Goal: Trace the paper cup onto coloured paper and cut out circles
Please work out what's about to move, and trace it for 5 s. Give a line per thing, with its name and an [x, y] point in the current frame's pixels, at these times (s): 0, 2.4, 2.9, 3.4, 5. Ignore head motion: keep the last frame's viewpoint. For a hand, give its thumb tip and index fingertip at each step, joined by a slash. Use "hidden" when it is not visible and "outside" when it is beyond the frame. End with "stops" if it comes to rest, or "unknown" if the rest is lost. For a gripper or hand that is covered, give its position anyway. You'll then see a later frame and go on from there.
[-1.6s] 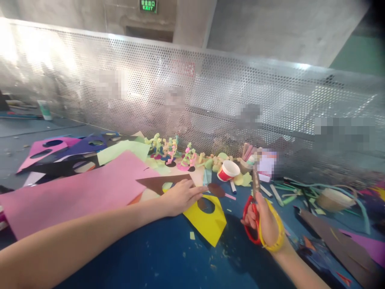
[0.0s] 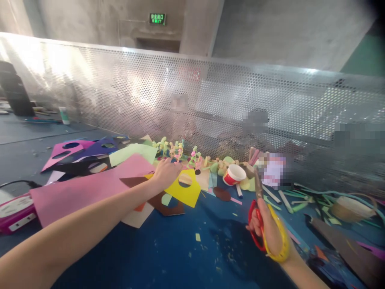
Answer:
red and yellow scissors: [263, 217] [288, 224] [268, 212] stops
yellow sheet with round holes: [184, 188] [112, 152] stops
yellow paper circle: hidden [224, 191] [215, 176] stops
plain brown paper sheet: [349, 251] [349, 251] [349, 251] [367, 270] outside
left hand: [181, 168]/[179, 169] [226, 196]/[227, 186] [226, 210]/[230, 200] [219, 228]/[228, 221] [223, 222]/[230, 210]
right hand: [258, 200]/[259, 227] [274, 200]/[275, 199] [283, 202]/[286, 201] [361, 257]/[360, 252] outside

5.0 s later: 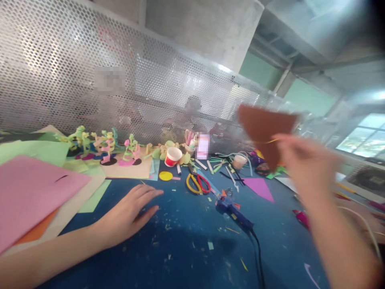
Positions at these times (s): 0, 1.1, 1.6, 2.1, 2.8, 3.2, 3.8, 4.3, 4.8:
plain brown paper sheet: [266, 132] [162, 216] [154, 196] [154, 218] [148, 226] stops
red and white paper cup: [173, 157] [173, 157] [173, 157] [173, 157] [154, 193] [148, 199] [150, 203] [148, 198] [148, 198]
white marker pen: [179, 169] [179, 169] [179, 169] [179, 169] [179, 169] [179, 169] [179, 169] [198, 162] [210, 164]
clear marker cap: hidden hidden hidden hidden hidden hidden hidden [189, 169] [201, 166]
left hand: [155, 206]/[163, 192] [147, 242]/[154, 199] [137, 200]/[143, 183] [139, 215]/[152, 200] [128, 190]/[138, 196] [146, 219]/[148, 178] [148, 218]/[151, 185] [148, 211]/[148, 180] [147, 214]/[146, 177]
right hand: [286, 145]/[272, 140] [183, 233]/[170, 201] [190, 197]/[185, 200] [187, 172]/[187, 161] [161, 195]/[162, 188] [153, 214]/[151, 213] [182, 169]/[185, 169] [203, 155]/[203, 157] [213, 160]/[213, 162]

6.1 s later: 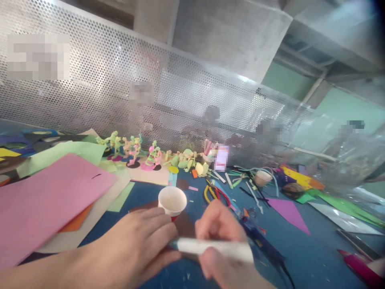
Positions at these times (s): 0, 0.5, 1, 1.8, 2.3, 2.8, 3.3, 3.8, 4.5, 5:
red and white paper cup: [172, 203] [172, 203] [172, 203] [168, 211] [165, 208] [161, 208] [153, 208] [148, 203] [143, 202] [144, 202]
white marker pen: [212, 249] [240, 234] hidden [184, 271] [135, 252] [130, 252] [123, 261] [118, 251] [104, 222] [105, 222]
clear marker cap: [173, 244] hidden hidden [197, 203] stops

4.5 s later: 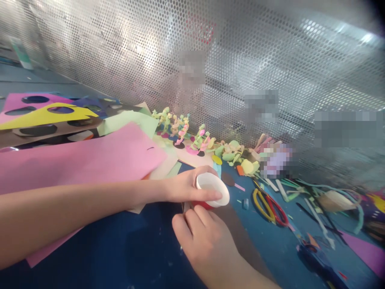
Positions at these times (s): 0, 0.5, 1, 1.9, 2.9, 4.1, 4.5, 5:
red and white paper cup: [211, 191] [210, 191] [208, 193] [202, 192] [198, 190] [207, 191] stops
white marker pen: [187, 208] [187, 207] [200, 229] [238, 218] [236, 219] hidden hidden hidden
right hand: [187, 216]/[183, 224] [188, 218]/[182, 225] [205, 236]/[201, 245] [232, 210]/[241, 222] [231, 212]/[239, 222] unknown

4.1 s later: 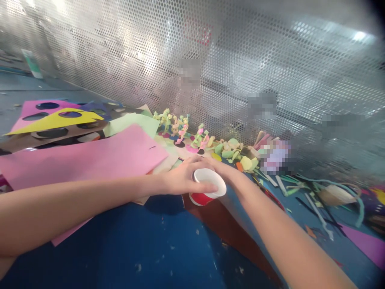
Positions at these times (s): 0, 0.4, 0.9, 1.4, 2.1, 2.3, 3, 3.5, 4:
red and white paper cup: [208, 187] [207, 187] [207, 186] [206, 187] [208, 187] [209, 187] [208, 187] [210, 165] [240, 202]
white marker pen: hidden hidden hidden hidden [232, 180] [234, 192] [244, 197] [264, 188] [304, 221]
left hand: [216, 191]/[216, 173] [215, 192]/[215, 173] [215, 191]/[216, 174] [214, 190]/[215, 173] [218, 189]/[217, 174] [219, 188]/[217, 175] [217, 182]/[215, 171] [210, 148]/[210, 153] [266, 209]/[251, 186]

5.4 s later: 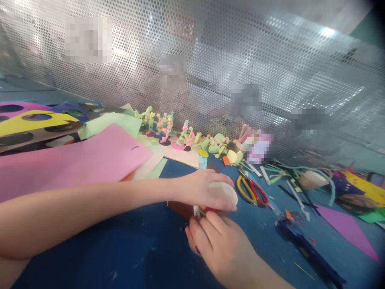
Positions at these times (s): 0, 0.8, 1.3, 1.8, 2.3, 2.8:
white marker pen: [197, 217] [208, 233] [234, 243] [240, 220] [248, 208] [246, 214]
right hand: [190, 227]/[191, 221] [205, 255]/[204, 244] [241, 248]/[228, 243] [249, 207]/[239, 219] [251, 198]/[239, 205] [248, 206]/[241, 221]

